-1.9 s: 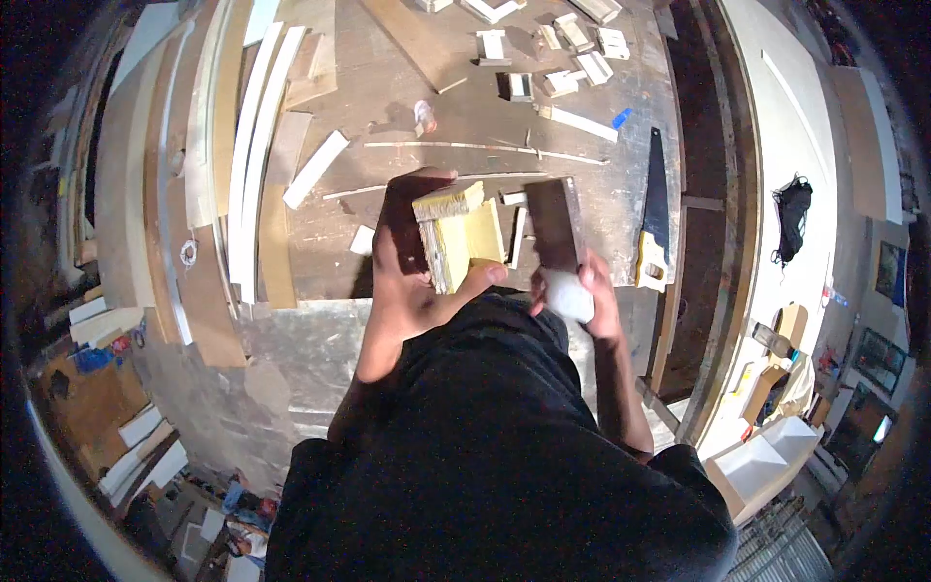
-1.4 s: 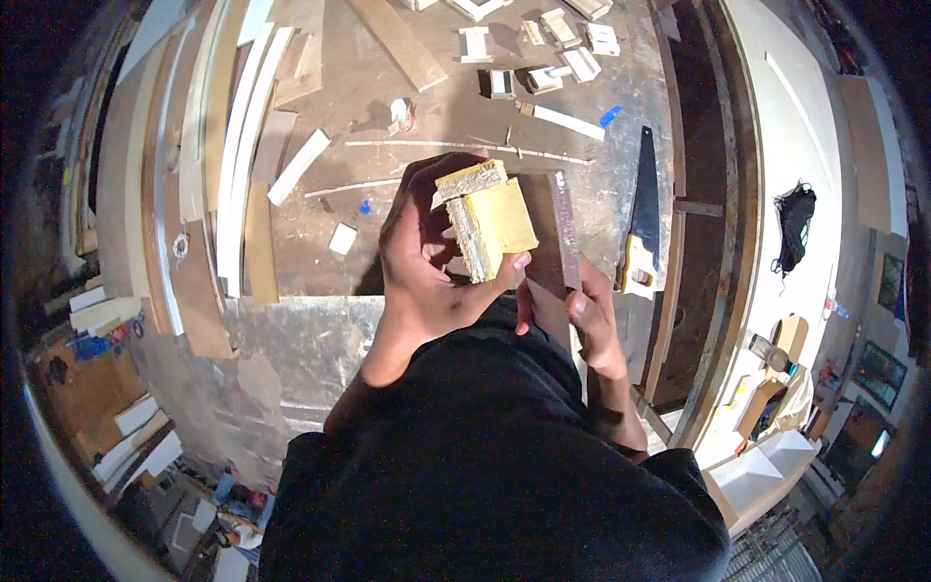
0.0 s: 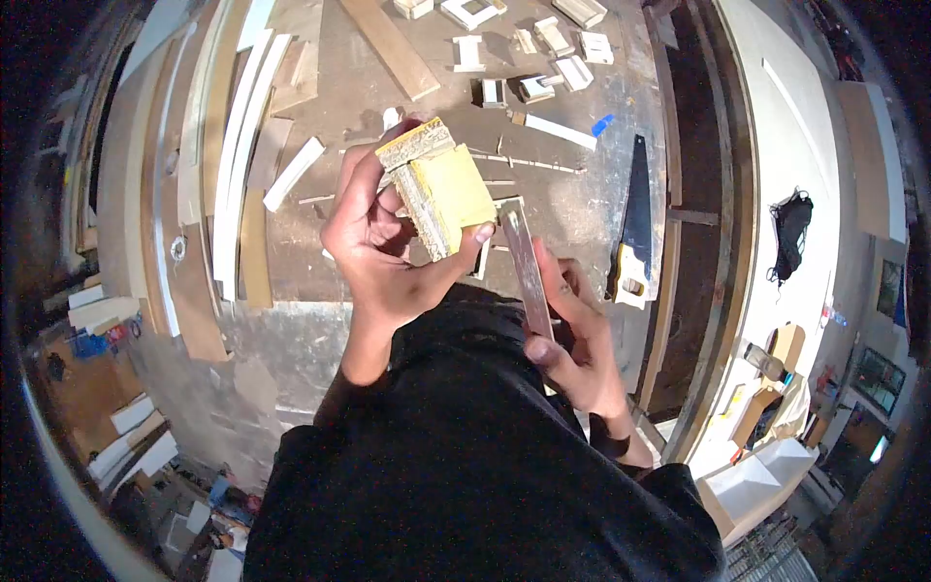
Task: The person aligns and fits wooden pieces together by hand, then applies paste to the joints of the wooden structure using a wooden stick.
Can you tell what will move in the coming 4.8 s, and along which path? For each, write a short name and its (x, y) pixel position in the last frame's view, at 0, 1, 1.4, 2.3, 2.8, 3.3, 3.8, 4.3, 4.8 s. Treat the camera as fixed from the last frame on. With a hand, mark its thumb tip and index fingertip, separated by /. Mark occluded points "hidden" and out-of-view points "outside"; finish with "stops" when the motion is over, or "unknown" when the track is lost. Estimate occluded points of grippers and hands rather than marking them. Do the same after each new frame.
L-shaped yellow plywood assembly: (445, 199) (422, 220) (443, 253) (476, 270) (483, 268) (514, 279) (500, 293) (504, 324) (500, 335)
small yellow-faced plywood panel: (415, 144) (404, 153) (451, 179) (491, 196) (497, 203) (532, 219) (519, 226) (515, 253) (474, 275)
wooden sanding block with reddish edge: (527, 274) (528, 289) (532, 288) (561, 297) (558, 314) (572, 331) (554, 340) (556, 374) (582, 335)
left hand: (477, 228)/(420, 138) (477, 262)/(416, 186) (478, 325)/(420, 200) (503, 351)/(442, 199) (499, 327)/(441, 198) (549, 353)/(540, 241) (540, 367)/(513, 234) (536, 379)/(469, 210) (540, 349)/(482, 222)
right hand: (523, 351)/(534, 252) (516, 361)/(535, 272) (509, 372)/(543, 292) (547, 378)/(578, 307) (549, 382)/(572, 322) (557, 390)/(585, 337) (544, 393)/(563, 347) (547, 416)/(574, 373) (568, 432)/(574, 340)

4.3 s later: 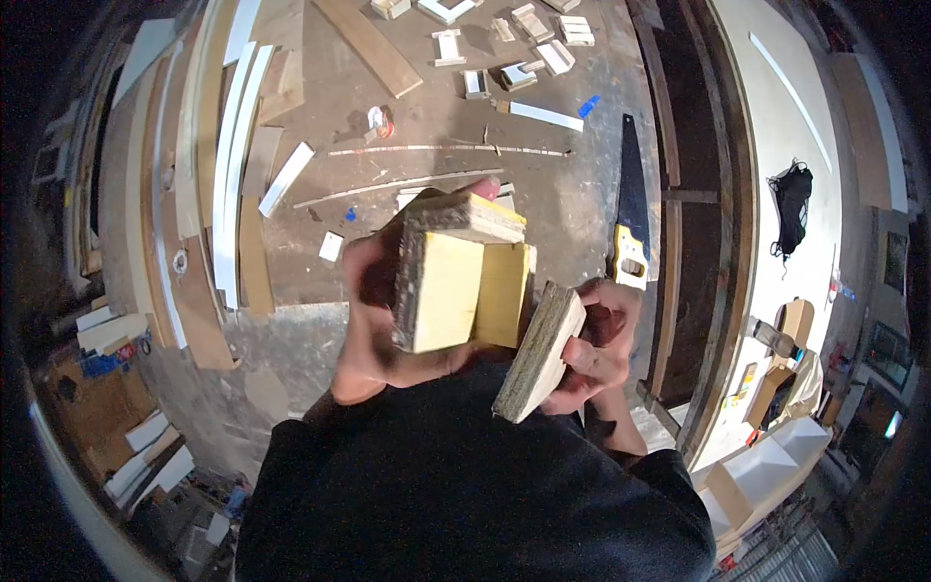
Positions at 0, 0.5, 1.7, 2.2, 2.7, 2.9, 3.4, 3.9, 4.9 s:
L-shaped yellow plywood assembly: (463, 292) (461, 305) (475, 235) (468, 204) (438, 170) (402, 150) (407, 169) (376, 169) (375, 193)
small yellow-faced plywood panel: (468, 220) (429, 245) (453, 175) (437, 147) (405, 113) (358, 100) (370, 117) (327, 120) (326, 141)
wooden sanding block with reddish edge: (540, 352) (564, 309) (539, 266) (541, 247) (525, 230) (507, 226) (510, 207) (487, 249) (506, 261)
left hand: (500, 349)/(423, 183) (505, 319)/(434, 192) (503, 264)/(455, 155) (499, 233)/(437, 134) (478, 205)/(412, 116) (448, 167)/(372, 100) (472, 183)/(391, 88) (435, 173)/(335, 102) (445, 200)/(345, 110)
right hand: (531, 396)/(553, 347) (552, 412)/(554, 314) (551, 349)/(545, 265) (552, 321)/(540, 246) (543, 308)/(535, 231) (535, 295)/(517, 215) (524, 284)/(520, 195) (510, 290)/(495, 215) (528, 346)/(525, 253)

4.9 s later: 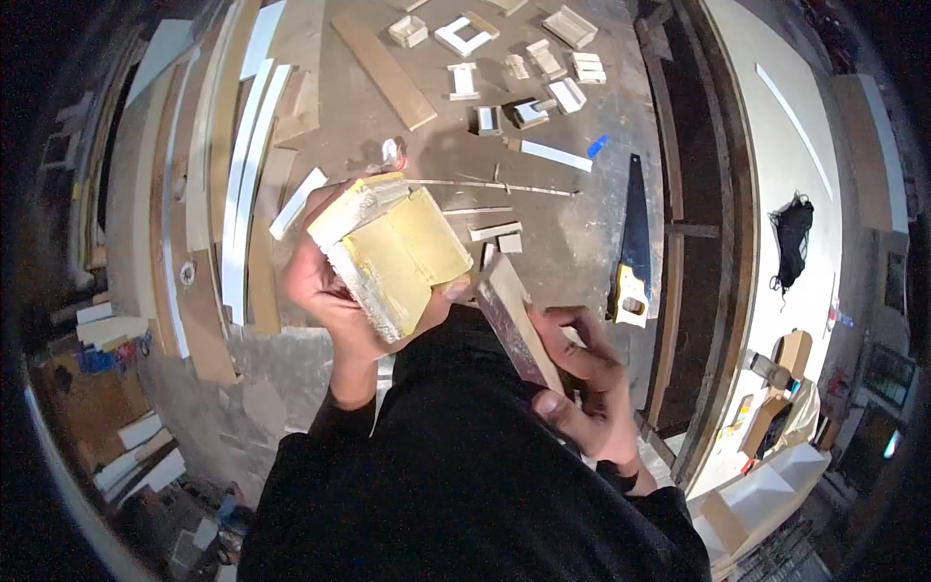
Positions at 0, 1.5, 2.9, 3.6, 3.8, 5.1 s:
L-shaped yellow plywood assembly: (403, 262) (479, 349) (453, 306) (468, 296) (475, 311) (475, 345)
small yellow-faced plywood panel: (356, 208) (509, 304) (532, 293) (552, 281) (555, 282) (533, 291)
wooden sanding block with reddish edge: (518, 323) (519, 291) (519, 291) (519, 291) (519, 291) hidden
left hand: (467, 272)/(374, 177) (457, 399)/(458, 281) (504, 346)/(434, 232) (494, 362)/(466, 238) (491, 382)/(470, 240) (477, 429)/(493, 270)
right hand: (534, 402)/(535, 315) (511, 364)/(496, 272) (521, 341)/(522, 246) (539, 332)/(538, 237) (539, 331)/(537, 244) (515, 329)/(511, 270)

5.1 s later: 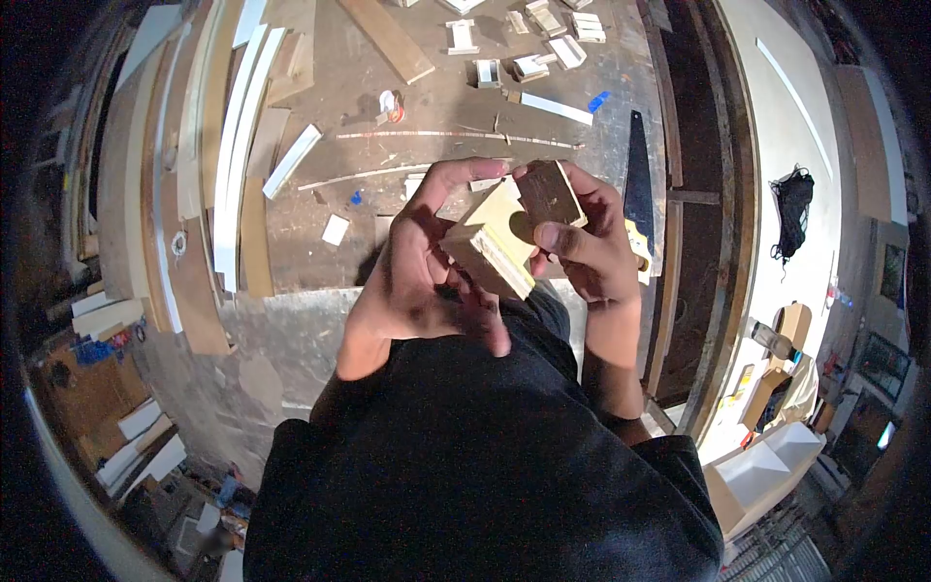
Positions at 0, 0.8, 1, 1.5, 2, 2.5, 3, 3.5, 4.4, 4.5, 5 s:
L-shaped yellow plywood assembly: (490, 243) (494, 238) (499, 249) (495, 243) (504, 248) (508, 251) (508, 246) (510, 247) (505, 230) (502, 231) (515, 241)
small yellow-faced plywood panel: (550, 196) (566, 245) (563, 240) (552, 242) (566, 237) (567, 243) (568, 242) (571, 243) (564, 225) (565, 224) (577, 218)
left hand: (497, 339)/(506, 171) (505, 281)/(494, 210) (515, 284)/(502, 218) (510, 260)/(507, 226) (522, 265)/(519, 228) (532, 267)/(527, 232) (529, 265)/(524, 230) (532, 271)/(515, 229) (526, 252)/(511, 217) (521, 261)/(508, 218) (553, 288)/(527, 220)
right hand: (532, 235)/(524, 177) (540, 313)/(549, 216) (538, 308)/(550, 219) (556, 263)/(540, 216) (559, 247)/(560, 212) (600, 246)/(581, 202) (566, 284)/(577, 225) (566, 286)/(580, 234) (558, 271)/(568, 218) (560, 274)/(569, 217) (556, 304)/(586, 223)

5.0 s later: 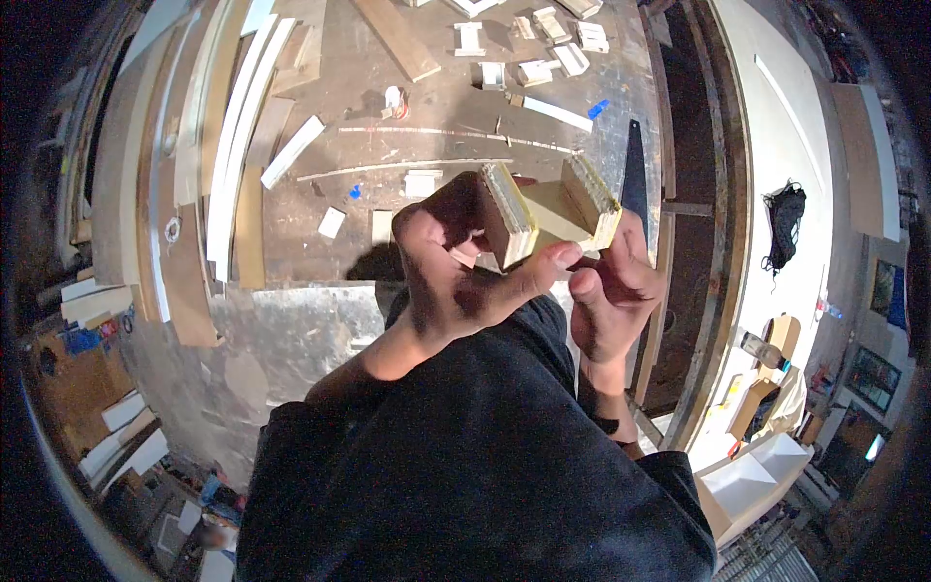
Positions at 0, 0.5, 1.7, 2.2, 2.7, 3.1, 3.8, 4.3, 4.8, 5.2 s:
L-shaped yellow plywood assembly: (532, 217) (517, 194) (542, 257) (532, 278) (528, 265) (521, 275) (520, 259) (517, 219) (523, 234) (539, 225)
small yellow-faced plywood panel: (591, 199) (580, 186) (607, 233) (605, 276) (600, 264) (592, 294) (584, 292) (574, 248) (565, 287) (576, 274)
left hand: (569, 263)/(545, 197) (542, 224)/(523, 184) (561, 318)/(495, 211) (544, 339)/(533, 226) (552, 324)/(539, 212) (509, 351)/(523, 231) (514, 341)/(544, 224) (507, 252)/(514, 176) (496, 230)/(534, 203) (484, 217)/(523, 218)
right hand: (570, 281)/(597, 206) (563, 268)/(600, 199) (581, 294)/(605, 236) (593, 326)/(601, 244) (594, 316)/(595, 240) (589, 289)/(568, 240) (585, 296)/(590, 252) (570, 267)/(577, 215) (572, 331)/(540, 167) (574, 305)/(549, 166)

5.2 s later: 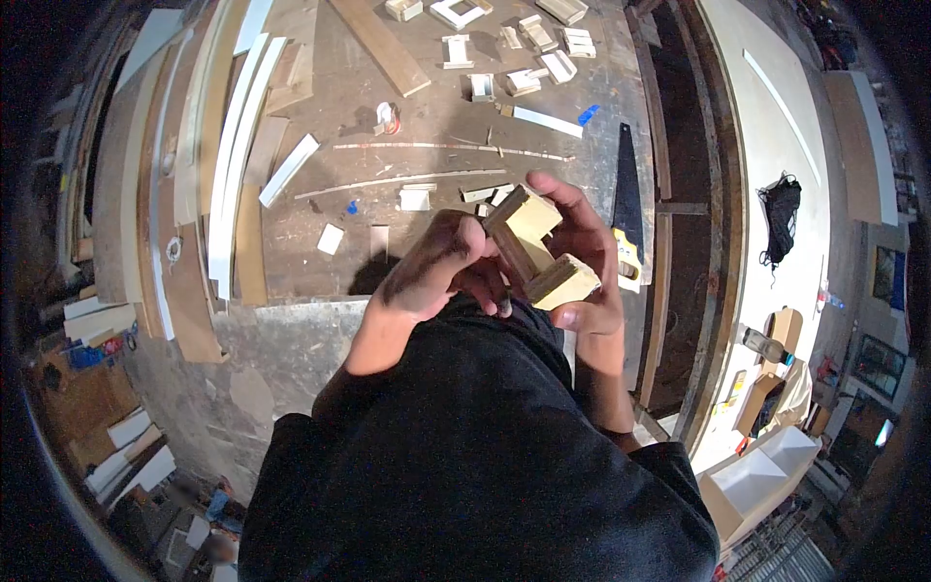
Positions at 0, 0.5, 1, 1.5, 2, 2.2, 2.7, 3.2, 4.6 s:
L-shaped yellow plywood assembly: (524, 237) (440, 232) (235, 236) (155, 273) (145, 259) (167, 240) (189, 221) (163, 206) (150, 160)
small yellow-faced plywood panel: (561, 282) (443, 261) (213, 256) (141, 292) (132, 277) (152, 261) (172, 244) (153, 229) (135, 199)
flat paste-covered wooden stick: (386, 112) (386, 112) (386, 112) (370, 121) (371, 119) (371, 117) (364, 124) (301, 144) (191, 221)
left hand: (469, 233)/(510, 230) (440, 277)/(426, 210) (190, 264)/(241, 218) (115, 295)/(181, 239) (109, 283)/(164, 223) (126, 267)/(173, 215) (152, 242)/(194, 201) (134, 244)/(167, 192) (105, 211)/(169, 154)
right hand: (558, 313)/(531, 179) (443, 282)/(467, 177) (347, 127)/(360, 107) (358, 127)/(368, 123) (364, 112)/(367, 111) (366, 113)/(367, 114) (366, 122)/(369, 120) (276, 133)/(286, 127) (176, 294)/(158, 280)

